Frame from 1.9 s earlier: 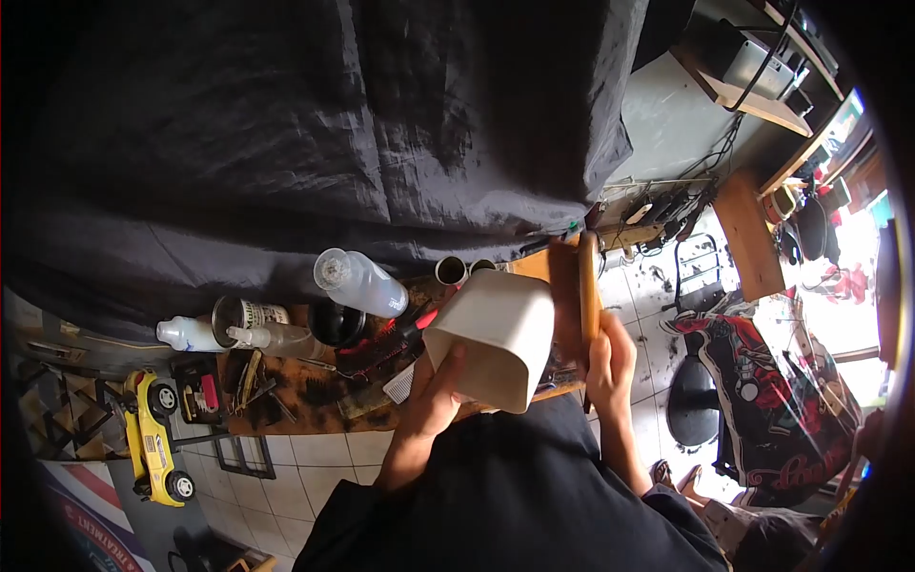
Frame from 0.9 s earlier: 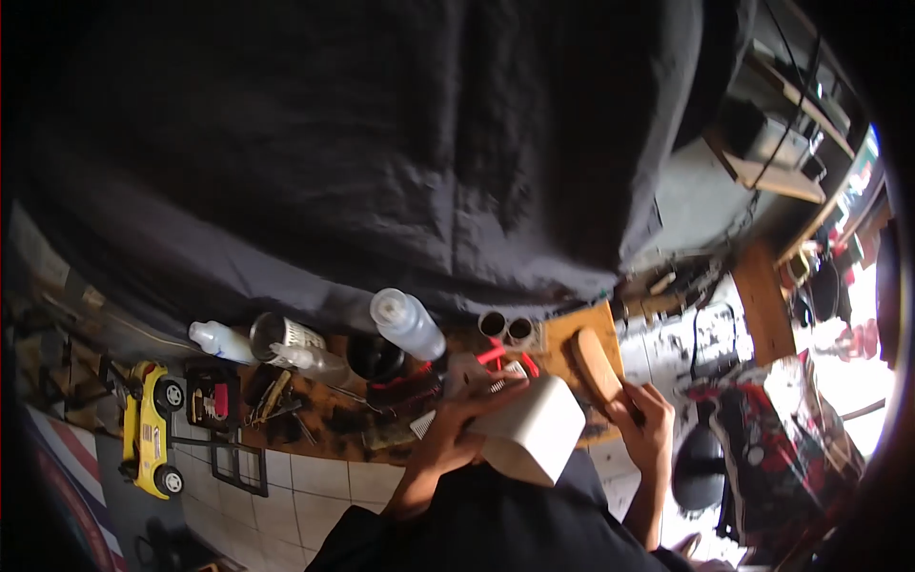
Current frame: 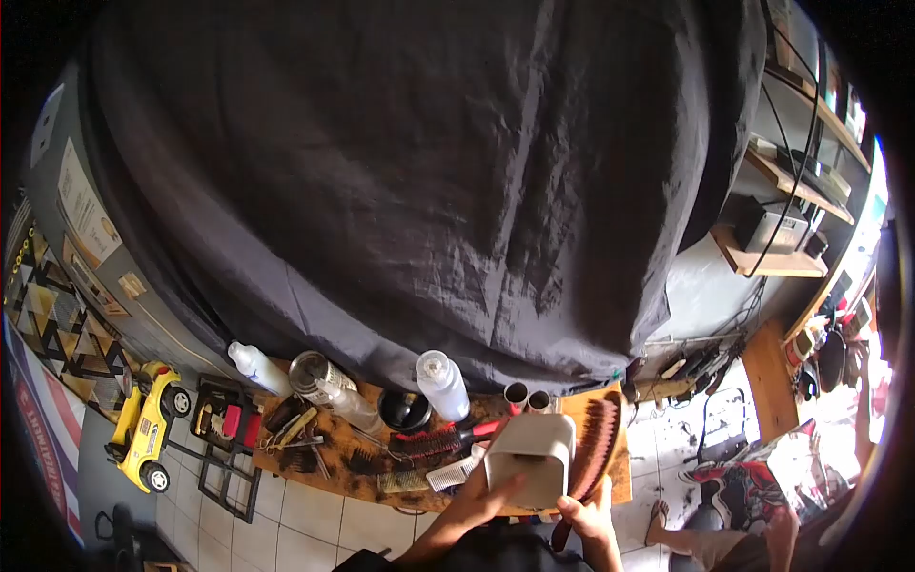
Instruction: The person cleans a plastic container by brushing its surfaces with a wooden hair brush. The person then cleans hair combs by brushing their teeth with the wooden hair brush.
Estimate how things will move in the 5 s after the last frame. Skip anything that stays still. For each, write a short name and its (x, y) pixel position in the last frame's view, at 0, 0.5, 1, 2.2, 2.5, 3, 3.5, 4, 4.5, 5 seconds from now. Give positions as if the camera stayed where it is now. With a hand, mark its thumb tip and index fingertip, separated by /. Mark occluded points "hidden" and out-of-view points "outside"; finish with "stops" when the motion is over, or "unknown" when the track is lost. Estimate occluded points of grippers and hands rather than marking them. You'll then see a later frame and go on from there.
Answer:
white plastic container: (530, 460) (469, 430) (475, 439) (458, 444) (463, 440) (517, 442) (506, 451) (508, 496) (506, 491) (543, 461)
wooden hair brush: (596, 450) (592, 457) (580, 492) (569, 525) (604, 467) (618, 432) (594, 433) (576, 446) (583, 470) (598, 469)
translucent slotted container lid: hidden hidden hidden hidden hidden hidden hidden (445, 448) (439, 450) (477, 441)
left hand: (524, 473)/(513, 426) (436, 435)/(448, 416) (449, 440)/(458, 422) (430, 445)/(438, 432) (431, 445)/(440, 428) (492, 435)/(490, 412) (472, 452)/(477, 415) (474, 489)/(495, 453) (476, 491)/(505, 460) (504, 465)/(522, 422)
right hand: (559, 503)/(561, 471) (574, 488)/(589, 473) (576, 516)/(588, 505) (566, 529)/(563, 524) (578, 481)/(578, 476) (591, 457)/(597, 444) (595, 456)/(595, 445) (588, 474)/(592, 447) (545, 522)/(571, 469) (583, 518)/(595, 452)

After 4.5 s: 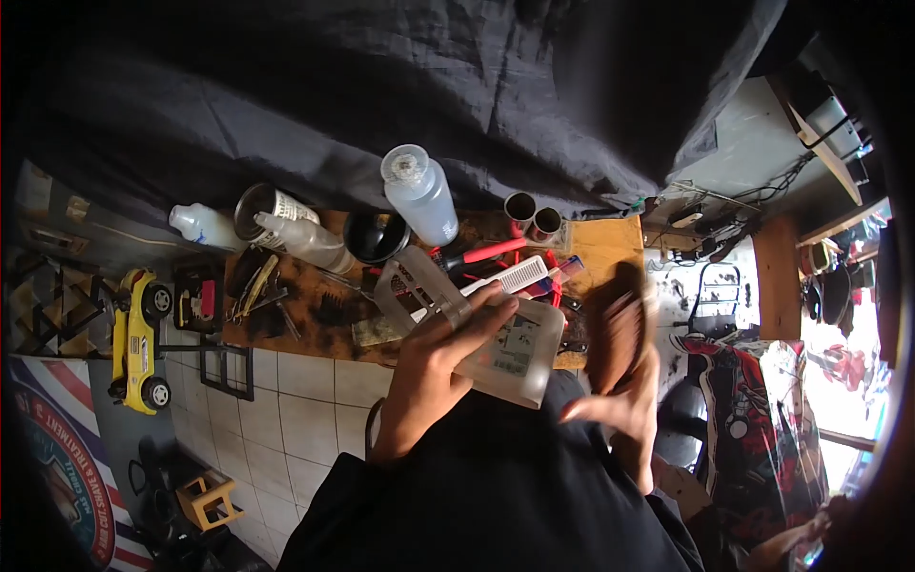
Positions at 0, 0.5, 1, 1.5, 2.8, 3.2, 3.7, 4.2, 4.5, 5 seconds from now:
white plastic container: (512, 350) (565, 309) (570, 326) (551, 306) (558, 309) (553, 329) (581, 317) (556, 308) (553, 306) (550, 324)
wooden hair brush: (618, 329) (636, 330) (652, 288) (673, 304) (662, 295) (674, 283) (652, 355) (601, 331) (633, 319) (607, 333)
translucent slotted container lid: (419, 290) (472, 275) (472, 275) (445, 266) (462, 260) (467, 250) (467, 255) (456, 258) stops
left hand: (471, 348)/(511, 304) (511, 311)/(538, 248) (510, 319)/(563, 263) (500, 309)/(536, 250) (504, 314)/(521, 246) (511, 305)/(528, 256) (538, 317)/(546, 265) (499, 309)/(532, 250) (497, 297)/(535, 253) (504, 307)/(539, 272)
right hand: (566, 401)/(599, 324) (618, 402)/(629, 303) (642, 330)/(666, 311) (624, 362)/(646, 294) (653, 337)/(672, 287) (680, 310)/(660, 293) (576, 379)/(649, 290) (593, 389)/(626, 306) (625, 376)/(652, 302) (566, 421)/(640, 287)

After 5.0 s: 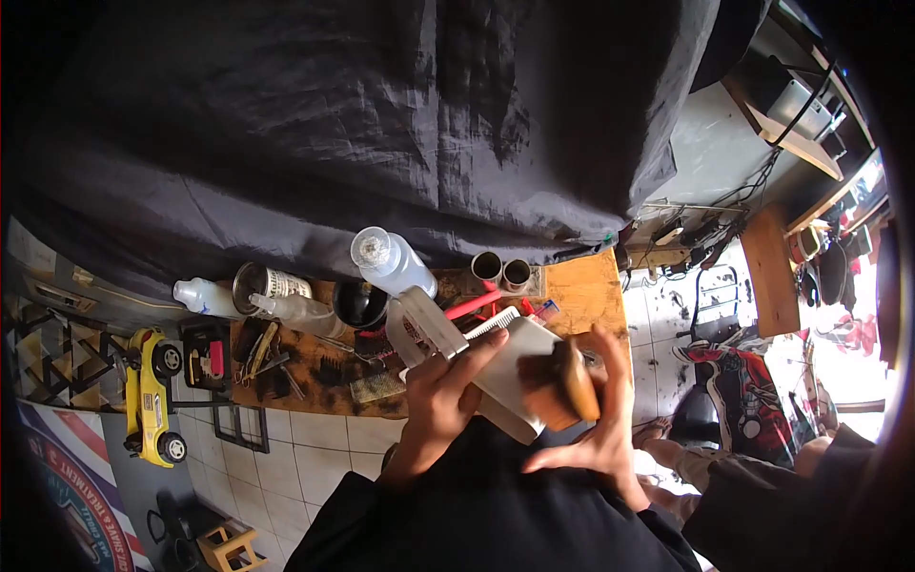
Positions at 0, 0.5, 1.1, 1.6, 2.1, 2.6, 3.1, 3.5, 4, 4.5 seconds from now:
white plastic container: (515, 378) (522, 351) (523, 381) (528, 367) (489, 404) (473, 437) (441, 398) (424, 397) (456, 397) (559, 374)
wooden hair brush: (563, 383) (578, 361) (555, 361) (606, 358) (552, 329) (526, 357) (513, 370) (498, 366) (575, 397) (609, 356)
translucent slotted container lid: (422, 327) (424, 335) (429, 325) (421, 333) (385, 352) (375, 364) (342, 357) (336, 359) (369, 354) (470, 335)
left hand: (473, 365)/(497, 333) (473, 356)/(489, 315) (482, 357)/(509, 323) (480, 358)/(483, 333) (435, 380)/(461, 362) (435, 394)/(447, 386) (381, 373)/(399, 351) (364, 376)/(375, 359) (403, 377)/(404, 364) (519, 368)/(515, 330)
right hand: (529, 465)/(596, 334) (599, 411)/(603, 329) (561, 405)/(587, 353) (546, 419)/(575, 332) (562, 369)/(580, 330) (552, 382)/(547, 347) (540, 393)/(516, 366) (513, 395)/(495, 374) (558, 424)/(554, 407) (583, 397)/(598, 348)

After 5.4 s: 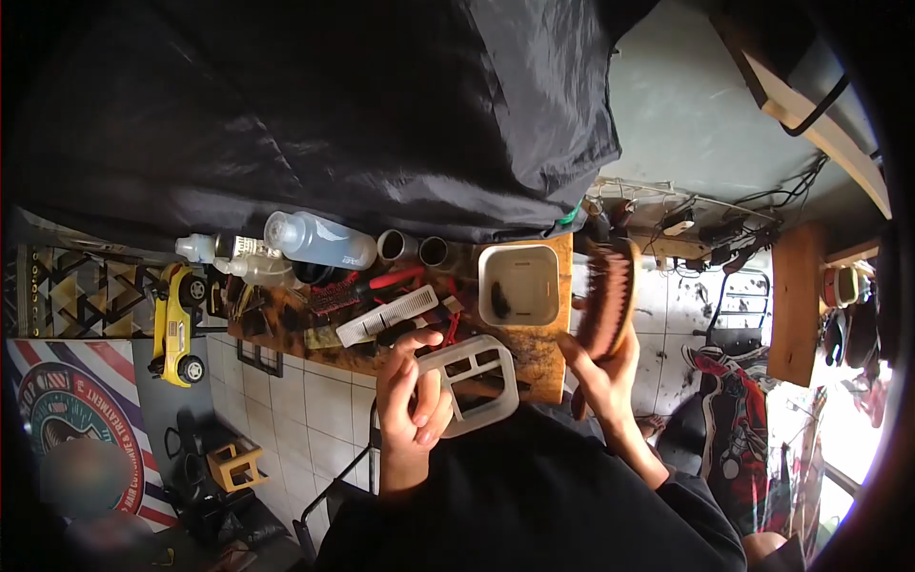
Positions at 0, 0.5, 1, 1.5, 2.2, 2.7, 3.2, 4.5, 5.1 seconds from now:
white plastic container: (518, 285) (519, 305) (338, 355) (399, 321) (436, 300) (426, 304) (359, 290) (368, 283) (337, 262)
wooden hair brush: (609, 303) (617, 281) (476, 359) (551, 367) (574, 323) (537, 333) (465, 332) (450, 323) (465, 334)
translucent slotted container lid: (469, 385) (393, 386) (305, 383) (362, 357) (392, 364) (383, 360) (340, 343) (343, 332) (317, 313)
left hand: (397, 359)/(434, 333) (429, 395)/(415, 337) (359, 415)/(315, 328) (420, 371)/(353, 298) (462, 351)/(363, 312) (458, 365)/(356, 300) (387, 331)/(309, 294) (395, 332)/(324, 280) (367, 307)/(299, 264)
right hand: (564, 340)/(586, 304) (568, 323)/(583, 291) (423, 383)/(454, 346) (506, 387)/(529, 369) (556, 370)/(580, 345) (507, 346)/(499, 303) (494, 381)/(483, 326) (483, 376)/(476, 311) (489, 373)/(480, 322)

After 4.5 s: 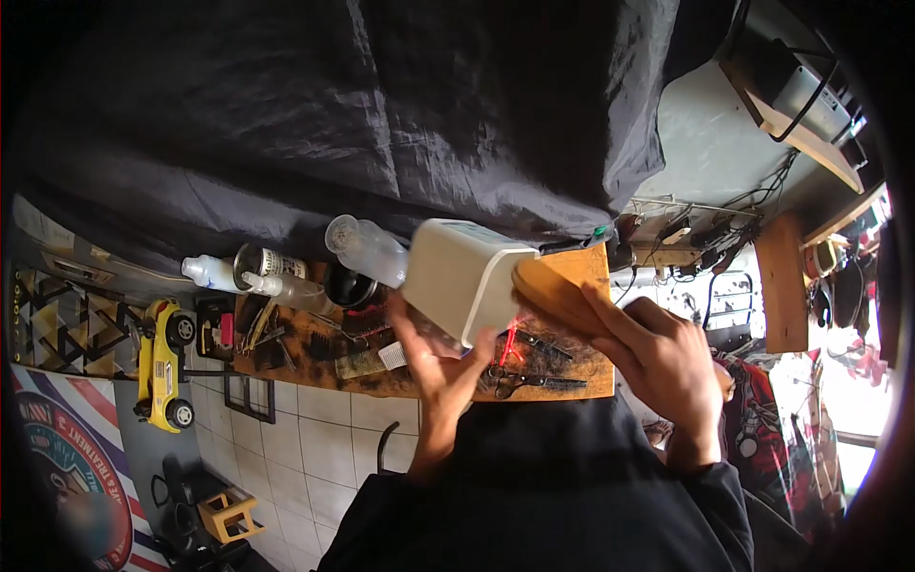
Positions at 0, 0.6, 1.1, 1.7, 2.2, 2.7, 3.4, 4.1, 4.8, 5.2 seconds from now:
white plastic container: (466, 280) (429, 261) (468, 272) (466, 272) (456, 280) (474, 285) (445, 265) (462, 357) (490, 348) (436, 351)
wooden hair brush: (566, 303) (563, 320) (527, 310) (521, 298) (519, 329) (509, 366) (554, 323) (573, 336) (566, 367) (503, 360)
translucent slotted container lid: (435, 335) (404, 317) (437, 340) (444, 342) hidden hidden hidden hidden hidden hidden
left hand: (492, 329)/(410, 282) (463, 305)/(379, 267) (495, 325)/(398, 267) (501, 328)/(400, 274) (432, 361)/(416, 272) (462, 337)/(426, 263) (420, 333)/(391, 253) (411, 313)/(469, 272) (474, 383)/(453, 308) (424, 381)/(412, 310)
right hand: (599, 346)/(592, 287) (590, 351)/(576, 307) (533, 337)/(524, 282) (530, 324)/(521, 269) (537, 331)/(515, 283) (514, 343)/(506, 316) (592, 338)/(566, 305) (605, 375)/(598, 320) (540, 397)/(535, 372) (486, 392)/(477, 359)

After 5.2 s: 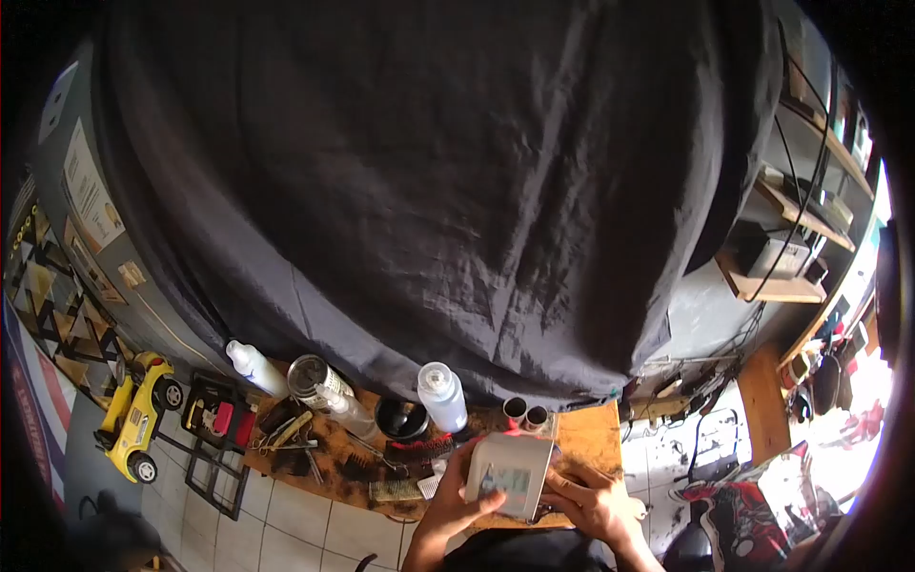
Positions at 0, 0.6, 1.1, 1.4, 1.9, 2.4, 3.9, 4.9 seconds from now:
white plastic container: (509, 473) (450, 479) (477, 497) (458, 486) (456, 490) (488, 479) (552, 460) (584, 440)
wooden hair brush: (560, 479) (537, 502) (520, 539) hidden hidden hidden (577, 510) (605, 494)
left hand: (504, 494)/(485, 444) (447, 498)/(422, 445) (482, 521)/(448, 462) (464, 504)/(422, 457) (458, 520)/(414, 472) (460, 506)/(440, 465) (567, 488)/(509, 444) (586, 472)/(547, 418)
right hand: (544, 504)/(541, 479) (562, 515)/(558, 498) (513, 526)/(507, 516) (481, 524)/(479, 506) (482, 532)/(474, 523) (485, 531)/(494, 503) (571, 527)/(553, 497) (595, 473)/(588, 488)

